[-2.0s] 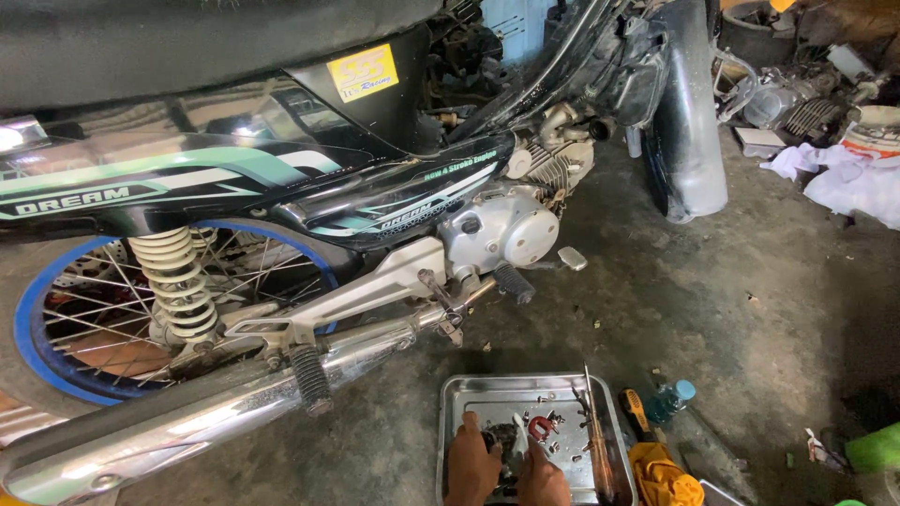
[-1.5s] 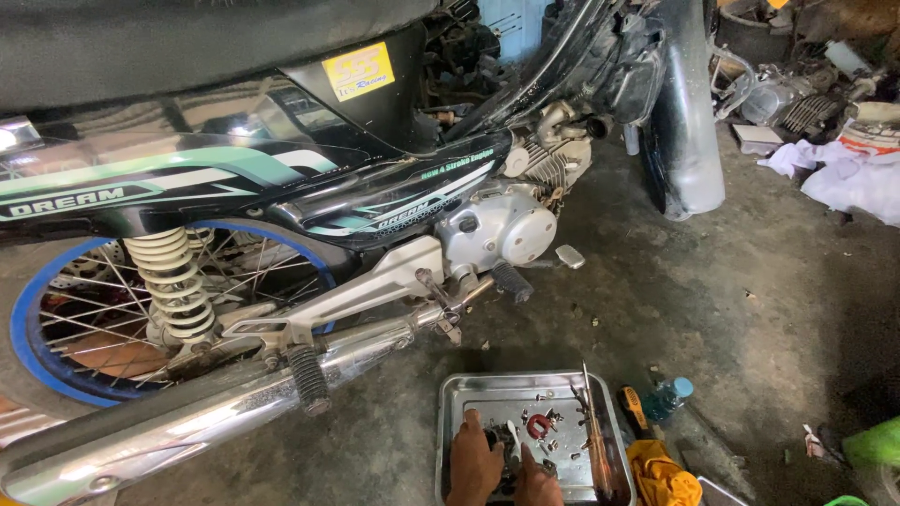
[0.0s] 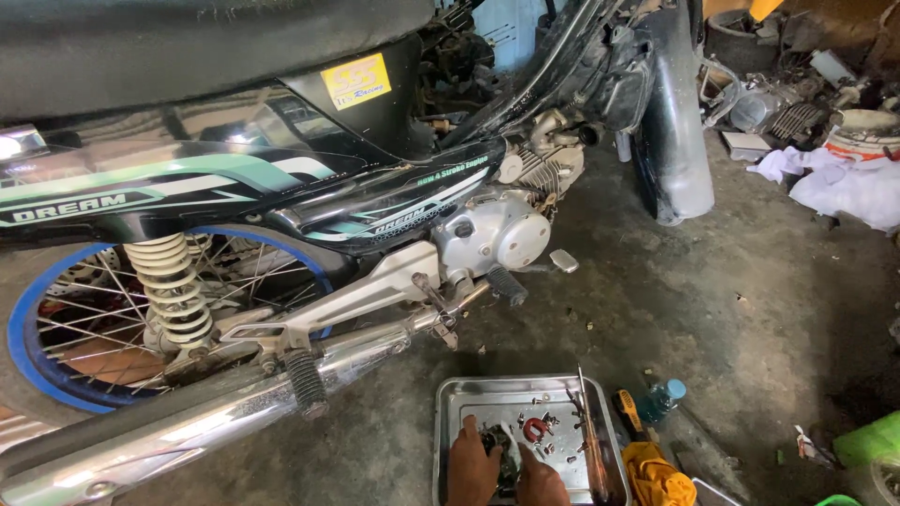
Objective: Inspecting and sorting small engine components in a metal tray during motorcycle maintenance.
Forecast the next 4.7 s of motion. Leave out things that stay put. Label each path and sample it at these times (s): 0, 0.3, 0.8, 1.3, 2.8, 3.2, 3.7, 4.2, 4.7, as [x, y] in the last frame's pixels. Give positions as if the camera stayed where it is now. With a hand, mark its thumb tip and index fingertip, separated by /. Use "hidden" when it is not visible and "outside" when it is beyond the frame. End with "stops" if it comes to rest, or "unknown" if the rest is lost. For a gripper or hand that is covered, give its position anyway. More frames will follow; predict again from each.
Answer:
left hand: [496, 453]/[471, 420] [494, 452]/[472, 420] [485, 452]/[468, 424] [470, 454]/[459, 432] [480, 474]/[465, 421] [484, 472]/[465, 419] [486, 476]/[465, 417] [481, 472]/[465, 415] [490, 474]/[468, 423]
right hand: [527, 472]/[523, 443] [526, 470]/[521, 443] [524, 474]/[520, 446] [527, 468]/[529, 451] [523, 494]/[507, 459] [517, 490]/[504, 447] [511, 486]/[501, 441] [515, 491]/[502, 450] [512, 485]/[505, 443]

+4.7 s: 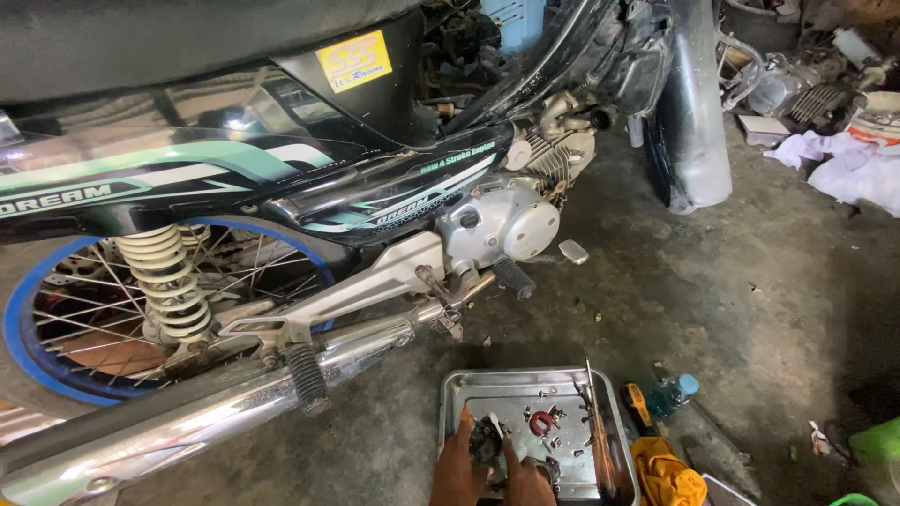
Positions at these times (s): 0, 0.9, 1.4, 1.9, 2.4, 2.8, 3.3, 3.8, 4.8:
right hand: [512, 479]/[505, 437] [506, 469]/[509, 473] [510, 471]/[495, 436] [518, 466]/[502, 437] [523, 473]/[506, 437] [512, 468]/[501, 438] [516, 475]/[504, 439] [528, 476]/[510, 437] [518, 478]/[512, 430]

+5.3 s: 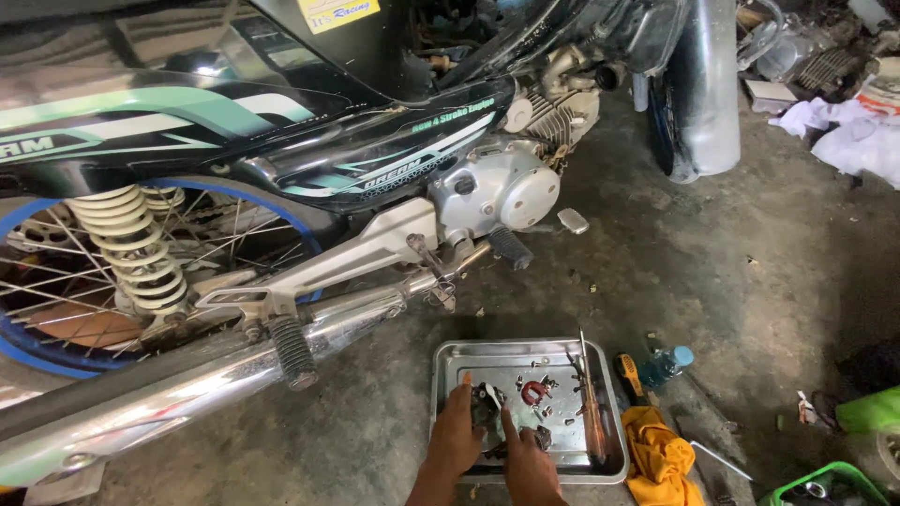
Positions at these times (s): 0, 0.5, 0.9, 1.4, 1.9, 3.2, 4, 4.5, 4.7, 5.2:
right hand: [514, 459]/[507, 407] [507, 451]/[505, 401] [510, 458]/[504, 413] [514, 457]/[505, 412] [507, 455]/[505, 407] [510, 454]/[504, 423] [520, 454]/[507, 419] [521, 439]/[507, 419] [526, 448]/[509, 412] [512, 437]/[497, 428]

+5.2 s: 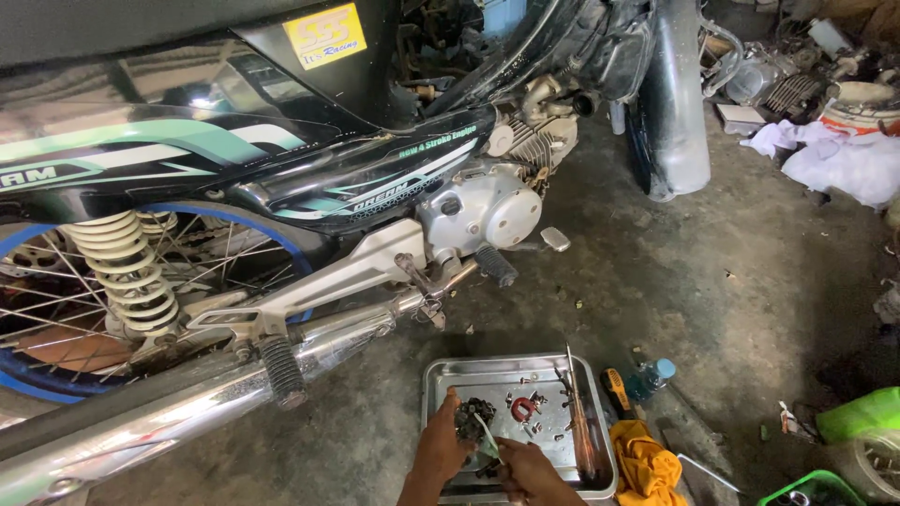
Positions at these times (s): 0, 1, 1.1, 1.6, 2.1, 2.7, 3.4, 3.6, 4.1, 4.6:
right hand: [503, 451]/[488, 443] [505, 450]/[495, 452] [506, 450]/[495, 448] [505, 453]/[497, 449] [515, 446]/[510, 435] [511, 456]/[509, 450] [492, 460]/[498, 459] [496, 461]/[503, 459] [511, 454]/[511, 454] [509, 459]/[510, 449]

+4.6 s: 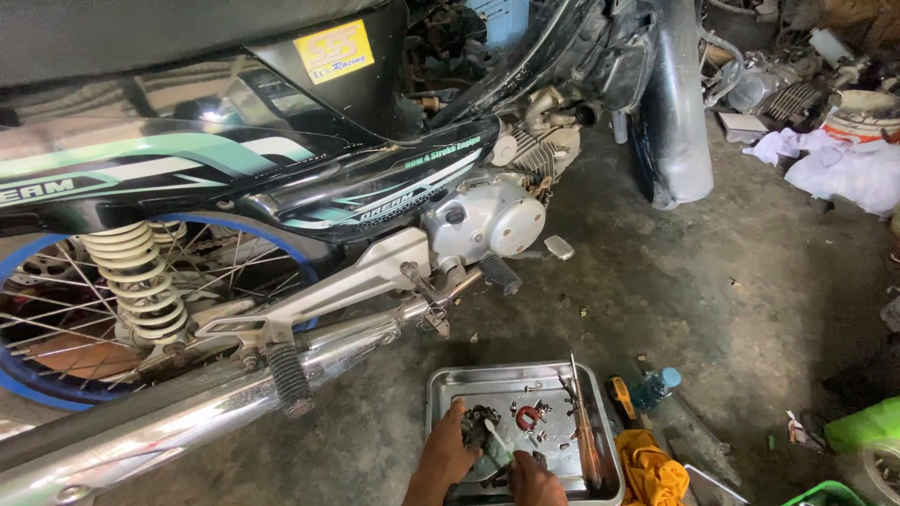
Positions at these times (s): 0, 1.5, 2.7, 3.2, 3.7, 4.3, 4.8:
right hand: [515, 467]/[516, 456] [517, 450]/[536, 455] [519, 437]/[525, 437] [526, 423]/[529, 427] [526, 427]/[529, 430] [527, 442]/[532, 439] [526, 450]/[535, 430]

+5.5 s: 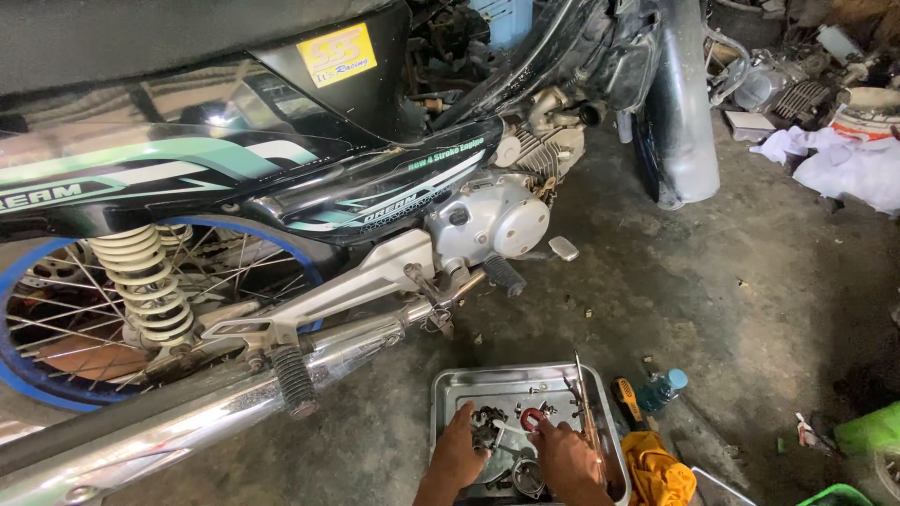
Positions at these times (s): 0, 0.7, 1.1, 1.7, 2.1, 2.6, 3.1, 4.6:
right hand: [533, 436]/[542, 433] [531, 437]/[540, 451] [533, 437]/[541, 442] [533, 431]/[537, 432] [541, 437]/[550, 446] [544, 441]/[544, 447] [519, 461]/[526, 458] [521, 459]/[526, 463]

